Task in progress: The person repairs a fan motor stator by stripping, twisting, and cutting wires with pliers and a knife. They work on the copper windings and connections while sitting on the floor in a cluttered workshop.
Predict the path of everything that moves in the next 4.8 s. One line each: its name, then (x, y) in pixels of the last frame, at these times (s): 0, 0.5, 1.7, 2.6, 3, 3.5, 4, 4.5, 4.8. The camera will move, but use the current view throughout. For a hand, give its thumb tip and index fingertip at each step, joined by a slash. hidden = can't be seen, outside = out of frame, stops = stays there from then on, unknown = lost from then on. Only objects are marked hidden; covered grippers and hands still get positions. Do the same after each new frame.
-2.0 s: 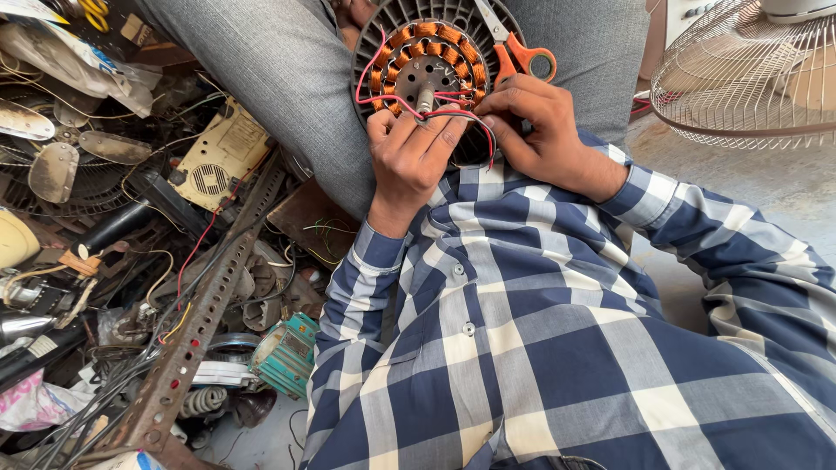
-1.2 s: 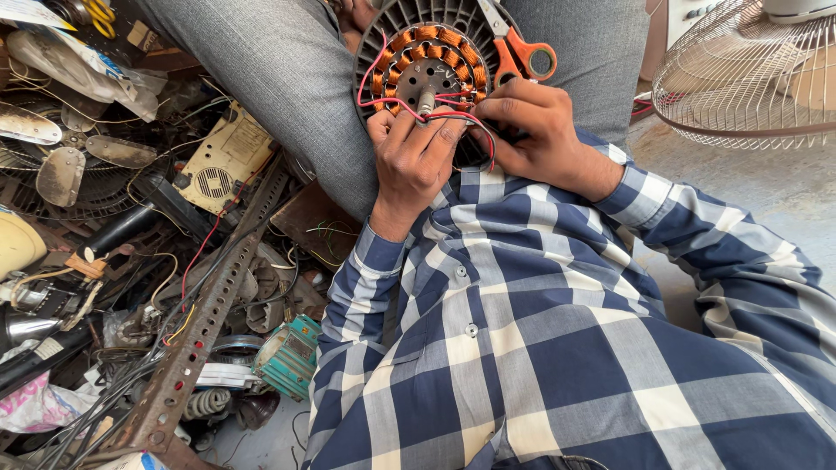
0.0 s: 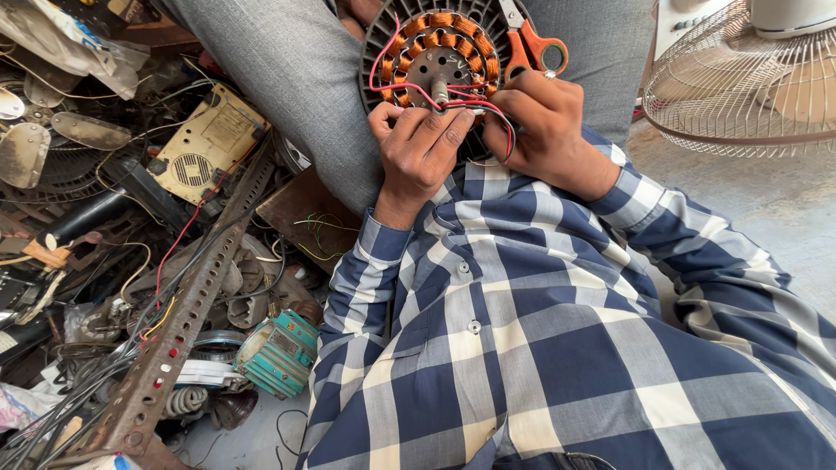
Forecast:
short white insulation sleeve: (475, 112) (473, 110) (479, 109) (465, 110) (461, 114) (453, 106) (448, 107) (456, 101) (449, 100)
left hand: (462, 121)/(471, 111) (465, 119)/(472, 109) (461, 121)/(479, 115) (447, 109)/(445, 106) (460, 104)/(456, 88) (441, 95)/(442, 81) (437, 98)/(433, 90) (441, 95)/(433, 88) (442, 92)/(435, 85)
right hand: (491, 116)/(494, 100) (507, 107)/(501, 106) (486, 106)/(500, 103) (484, 120)/(481, 104) (472, 126)/(479, 108) (463, 122)/(475, 104) (463, 120)/(457, 99) (483, 113)/(466, 89) (455, 113)/(460, 86)

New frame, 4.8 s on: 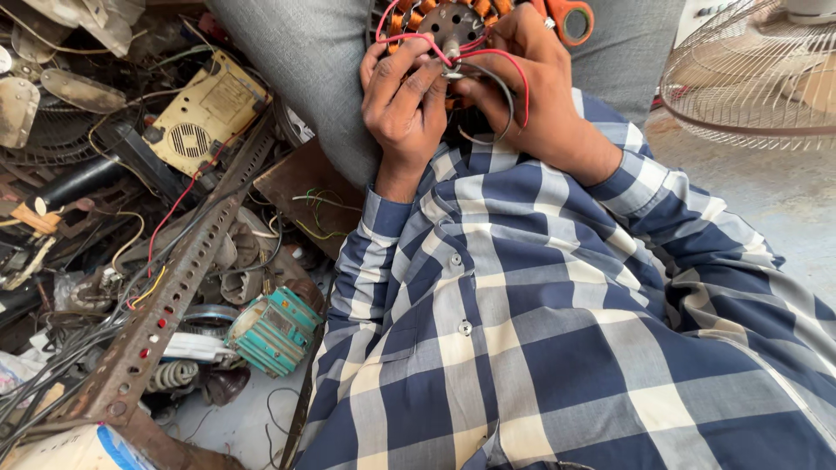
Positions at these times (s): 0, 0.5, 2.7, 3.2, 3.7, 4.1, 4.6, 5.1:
short white insulation sleeve: hidden hidden hidden outside outside (549, 38) (502, 58) (479, 44)
left hand: (447, 67)/(440, 59) (446, 68)/(438, 63) (453, 67)/(451, 61) (450, 66)/(449, 64) (475, 70)/(468, 54) (472, 65)/(479, 53) stops
right hand: (460, 91)/(466, 61) (471, 91)/(481, 71) unknown

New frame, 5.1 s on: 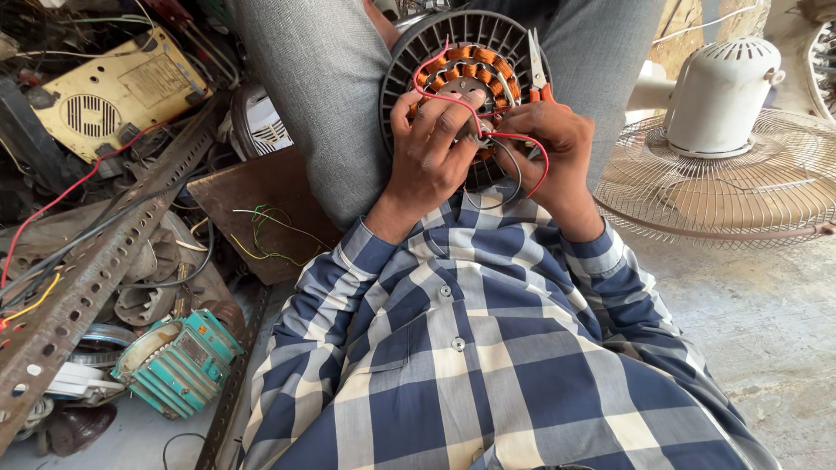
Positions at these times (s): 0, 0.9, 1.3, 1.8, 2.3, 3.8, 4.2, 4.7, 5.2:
left hand: (481, 130)/(482, 123) (481, 114)/(493, 87) (480, 117)/(487, 98) (478, 122)/(488, 99) (480, 120)/(492, 93) (480, 146)/(485, 137) (482, 146)/(488, 136) (466, 143)/(468, 135) (467, 144)/(468, 130)
right hand: (496, 141)/(503, 130) (487, 137)/(496, 122) (483, 130)/(496, 119) (506, 130)/(515, 119) (500, 130)/(506, 118) (496, 146)/(498, 134) (513, 141)/(513, 139) (489, 139)/(478, 110) (492, 134)/(484, 114)

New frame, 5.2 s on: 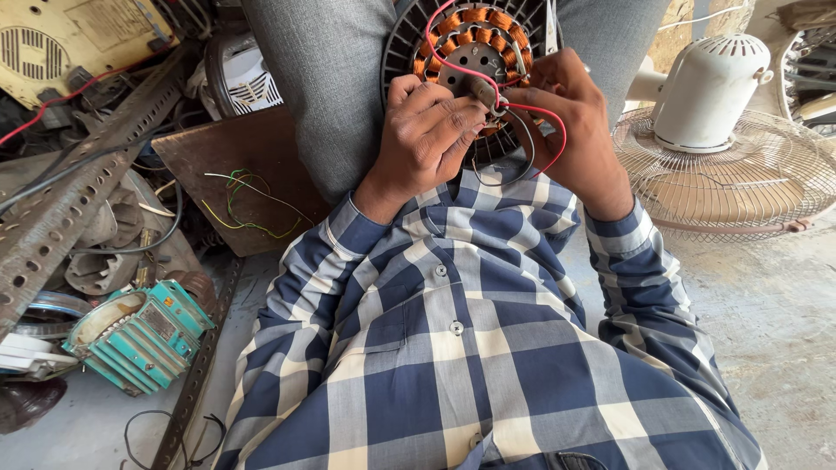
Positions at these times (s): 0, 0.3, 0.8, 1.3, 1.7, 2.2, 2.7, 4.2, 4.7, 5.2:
copper-wound fan stator with lead wires: (473, 68) (472, 66) (472, 66) (472, 64) (468, 63) (463, 67) (464, 67) (451, 66) stops
left hand: (483, 124)/(485, 109) (483, 124)/(487, 109) (487, 120)/(494, 110) (486, 119)/(496, 111) (482, 117)/(495, 104) (481, 114)/(500, 101) (485, 111)/(494, 98) (473, 110)/(474, 97) (470, 113)/(473, 107) (472, 109)/(478, 100)
right hand: (506, 116)/(502, 93) (502, 111)/(499, 90) (527, 122)/(528, 104) (511, 118)/(527, 95) (511, 122)/(521, 114) (507, 122)/(515, 113) (508, 121)/(518, 111) (498, 111)/(495, 121) (493, 126)/(498, 103) (498, 116)/(504, 106)

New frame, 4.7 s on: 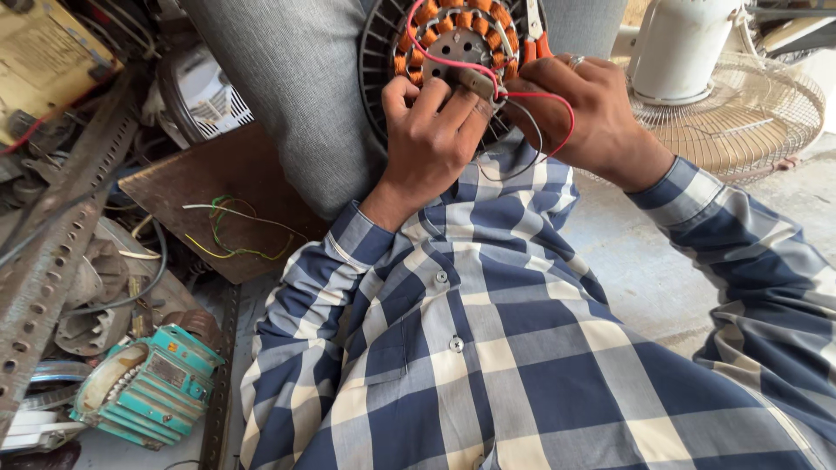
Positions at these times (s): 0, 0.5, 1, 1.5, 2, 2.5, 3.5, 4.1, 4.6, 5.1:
left hand: (484, 104)/(486, 97) (486, 100)/(491, 89) (487, 101)/(488, 95) (493, 100)/(490, 97) (499, 102)/(499, 92) (502, 100)/(500, 91) (499, 109)/(502, 94) stops
right hand: (510, 114)/(514, 89) (515, 102)/(519, 90) (510, 120)/(509, 101) (515, 88)/(517, 111) (521, 99)/(517, 110) (531, 95)/(534, 102) (525, 122)/(530, 106) (516, 105)/(517, 112) (513, 107)/(507, 123) (520, 101)/(520, 131)

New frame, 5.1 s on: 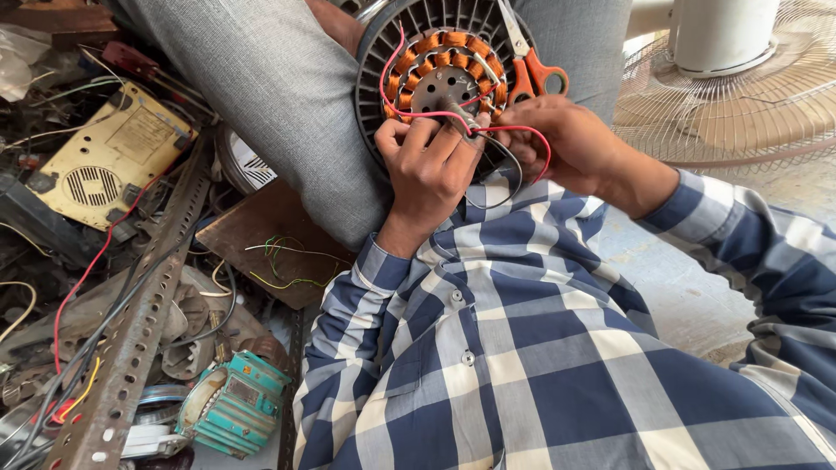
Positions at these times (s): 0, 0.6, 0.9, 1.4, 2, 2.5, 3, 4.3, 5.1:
copper-wound fan stator with lead wires: (445, 91) (448, 85) (451, 89) (450, 94) (452, 94) (454, 99) (452, 96) (462, 86) (456, 81)
left hand: (483, 131)/(483, 113) (485, 128)/(489, 109) (490, 129)/(493, 110) (469, 134)/(491, 108) (475, 134)/(498, 105) (476, 136)/(500, 107) (479, 138)/(488, 118) (465, 103)/(470, 80) (454, 121)/(452, 124)
right hand: (505, 116)/(513, 143) (511, 123)/(513, 129) (500, 123)/(507, 118) (513, 120)/(509, 108) (499, 120)/(505, 109) (498, 121)/(508, 115) (504, 132)/(507, 120) (467, 135)/(477, 114) (468, 133)/(475, 116)

